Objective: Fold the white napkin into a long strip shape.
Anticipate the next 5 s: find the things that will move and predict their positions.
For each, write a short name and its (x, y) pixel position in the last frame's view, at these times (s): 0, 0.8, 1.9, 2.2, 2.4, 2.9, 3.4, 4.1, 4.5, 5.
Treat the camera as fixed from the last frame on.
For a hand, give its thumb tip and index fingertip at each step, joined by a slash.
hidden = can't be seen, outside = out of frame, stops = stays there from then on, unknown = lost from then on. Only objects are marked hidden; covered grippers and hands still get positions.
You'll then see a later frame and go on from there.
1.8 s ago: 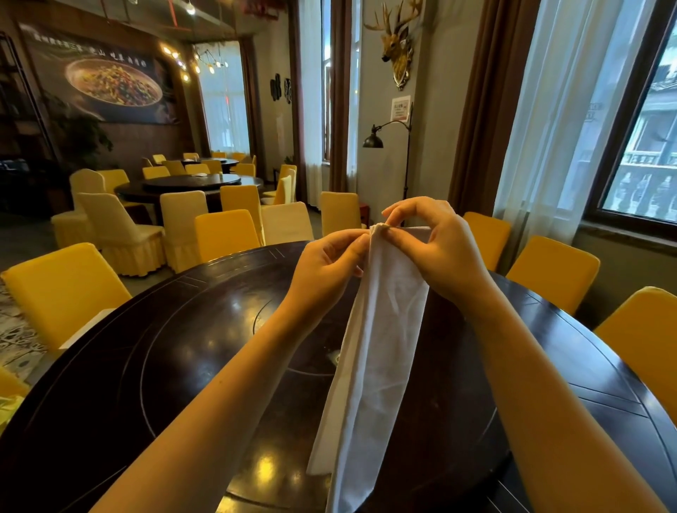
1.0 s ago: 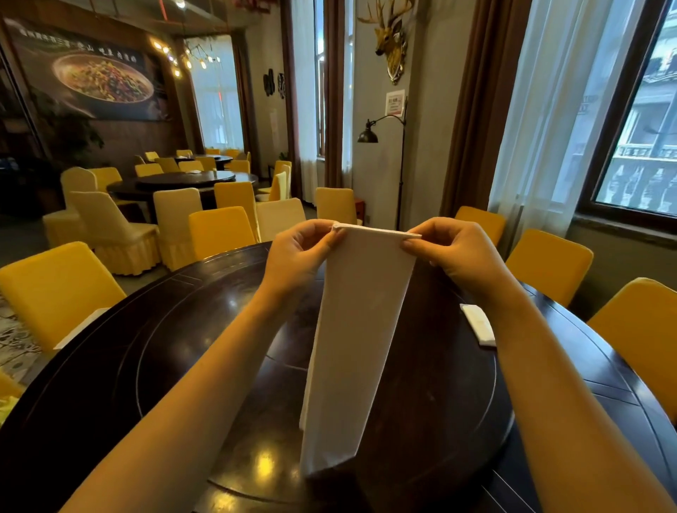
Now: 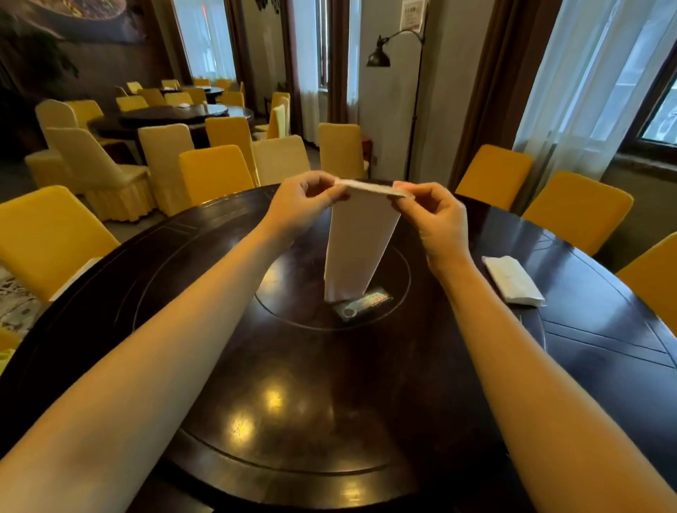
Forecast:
white cloth napkin: (358, 241) (372, 424) (367, 401) (367, 407) (370, 423) (368, 428) (371, 427) (369, 424) stops
left hand: (343, 192)/(346, 189) outside/(370, 508) (352, 408)/(357, 415) (337, 361)/(341, 364) (349, 357)/(340, 356) (352, 360)/(341, 359) (341, 351)/(337, 350) (342, 340)/(335, 334) (339, 337)/(336, 332) (331, 336)/(335, 332)
right hand: (398, 199)/(399, 190) outside/(416, 512) (395, 449)/(386, 445) (393, 502)/(391, 494) outside (403, 509)/(387, 485) (343, 402)/(354, 400) (348, 402)/(349, 407) stops

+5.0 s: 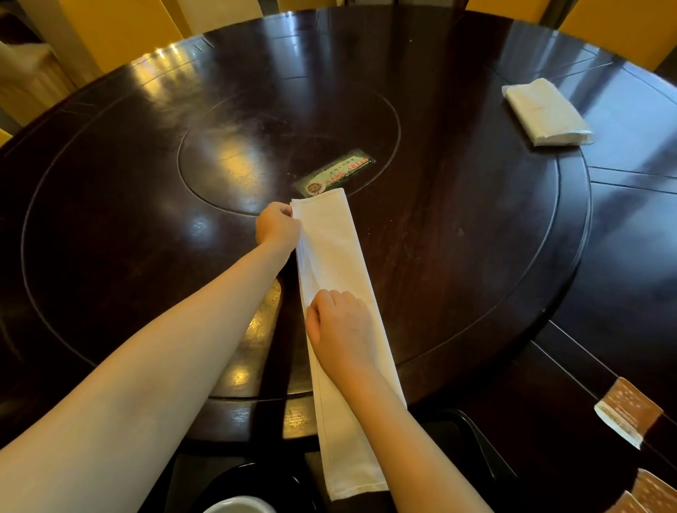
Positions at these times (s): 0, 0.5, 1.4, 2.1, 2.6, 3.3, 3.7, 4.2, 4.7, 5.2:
left hand: (292, 221)/(295, 214) (293, 218)/(293, 209) (358, 223)/(355, 197) (351, 216)/(351, 192) (354, 215)/(347, 190) (366, 244)/(365, 217) (354, 218)/(349, 195) (366, 230)/(354, 203) (394, 364)/(380, 316) (413, 449)/(395, 365)
right hand: (310, 304)/(313, 314) (316, 321)/(319, 284) (313, 322)/(316, 283) (343, 259)/(362, 230) (353, 297)/(373, 265) (357, 320)/(377, 285) (358, 324)/(379, 290) (368, 370)/(389, 330) (412, 449)/(415, 429) (399, 433)/(400, 458)

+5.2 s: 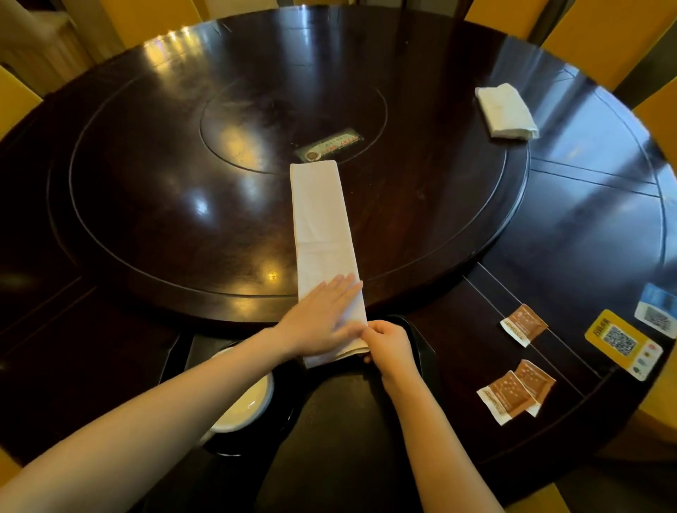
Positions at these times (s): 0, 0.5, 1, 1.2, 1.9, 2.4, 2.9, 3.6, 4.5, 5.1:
white cloth napkin: (325, 254) (322, 231) (316, 191) (314, 187) (319, 205) (317, 201) (313, 197) stops
left hand: (365, 324)/(359, 279) (298, 290)/(313, 276) (290, 153)/(292, 152) (284, 136)/(285, 130) (292, 164)/(295, 162) (295, 160)/(298, 161) (293, 155)/(290, 153) (314, 184)/(308, 167) (321, 216)/(314, 196) (301, 214)/(285, 201)
right hand: (358, 322)/(356, 336) (365, 271)/(349, 268) (340, 155)/(336, 167) (335, 142)/(330, 155) (338, 165)/(339, 165) (345, 167)/(342, 166) (338, 161)/(343, 150) (318, 181)/(327, 163) (323, 220)/(330, 197) (347, 217)/(354, 218)

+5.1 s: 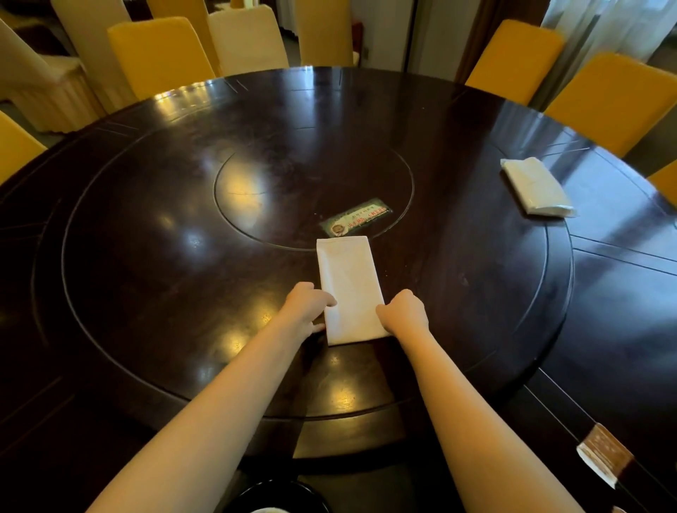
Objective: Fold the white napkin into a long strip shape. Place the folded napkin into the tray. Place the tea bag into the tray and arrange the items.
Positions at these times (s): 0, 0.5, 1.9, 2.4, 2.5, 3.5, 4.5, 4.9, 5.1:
white cloth napkin: (350, 289) (353, 269) outside outside outside outside outside stops
left hand: (333, 305)/(311, 284) (323, 286)/(329, 312) (393, 445)/(409, 431) (404, 505)/(426, 475) (400, 504)/(423, 470) outside/(432, 490) outside/(549, 510) outside/(576, 509) outside
right hand: (384, 307)/(390, 306) (375, 284)/(371, 289) outside outside outside outside outside outside outside

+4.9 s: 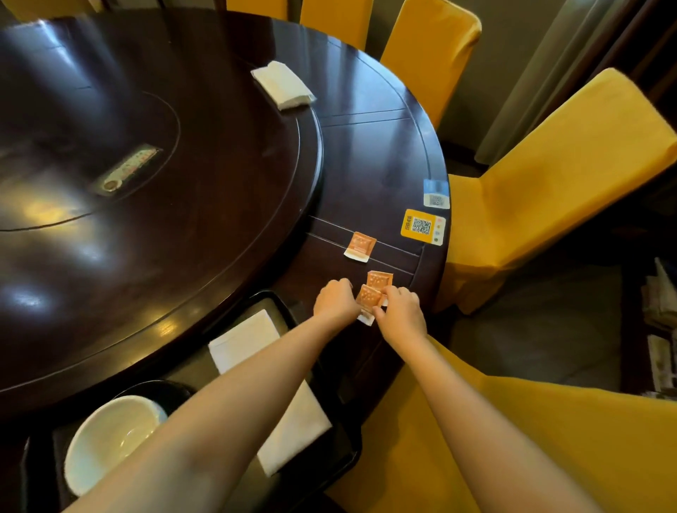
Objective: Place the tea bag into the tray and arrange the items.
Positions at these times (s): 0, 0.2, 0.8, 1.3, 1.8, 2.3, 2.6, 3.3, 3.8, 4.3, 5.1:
orange and white tea bags: (372, 296) (373, 293) (380, 285) (377, 281) (363, 248) (365, 249) (363, 232) (228, 408) outside outside outside
black saucer: (137, 428) (137, 428) (137, 428) (137, 428) (137, 428) (137, 428) (137, 428) (137, 428) (137, 428) (137, 428) (145, 452)
left hand: (359, 305)/(350, 286) (361, 301)/(355, 289) (377, 285)/(371, 279) (374, 282)/(371, 273) (359, 247)/(350, 233) (361, 247)/(355, 244) (354, 237)/(350, 231) (217, 425)/(192, 372) outside outside outside/(71, 491)
right hand: (375, 303)/(384, 290) (374, 298)/(382, 282) (384, 274)/(384, 262) (374, 272)/(375, 263) (368, 239)/(368, 228) (365, 243)/(365, 235) (369, 228)/(370, 221) (234, 410)/(229, 376) outside outside/(194, 506) (200, 423)/(204, 424)

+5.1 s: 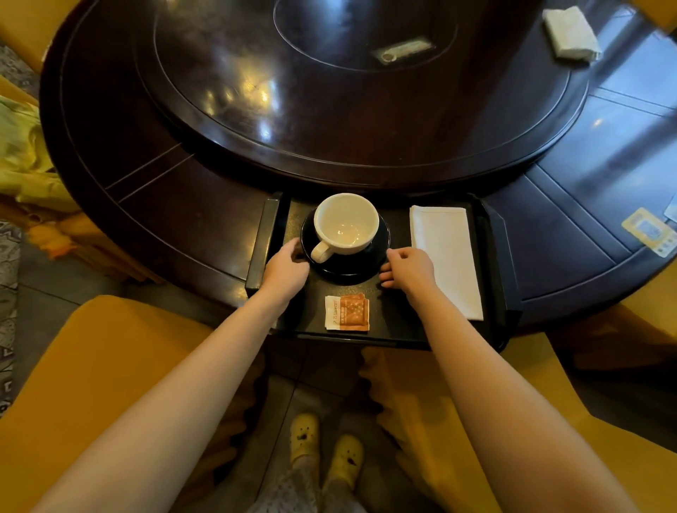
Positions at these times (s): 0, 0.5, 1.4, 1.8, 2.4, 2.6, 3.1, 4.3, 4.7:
white cup: (346, 223) (353, 225) (357, 227) stops
left hand: (306, 264)/(298, 235) (329, 268)/(315, 238) (314, 230)/(331, 213) (316, 228)/(335, 210) (311, 277)/(303, 249) (329, 311)/(323, 287) (341, 309)/(335, 280) (393, 318)/(393, 283) (431, 323)/(426, 304)
right hand: (390, 250)/(385, 255) (389, 253)/(388, 256) (369, 255)/(386, 228) (368, 254)/(387, 231) (392, 277)/(395, 271) (364, 309)/(368, 302) (369, 302)/(374, 298) (456, 289)/(464, 274) (456, 313)/(463, 296)

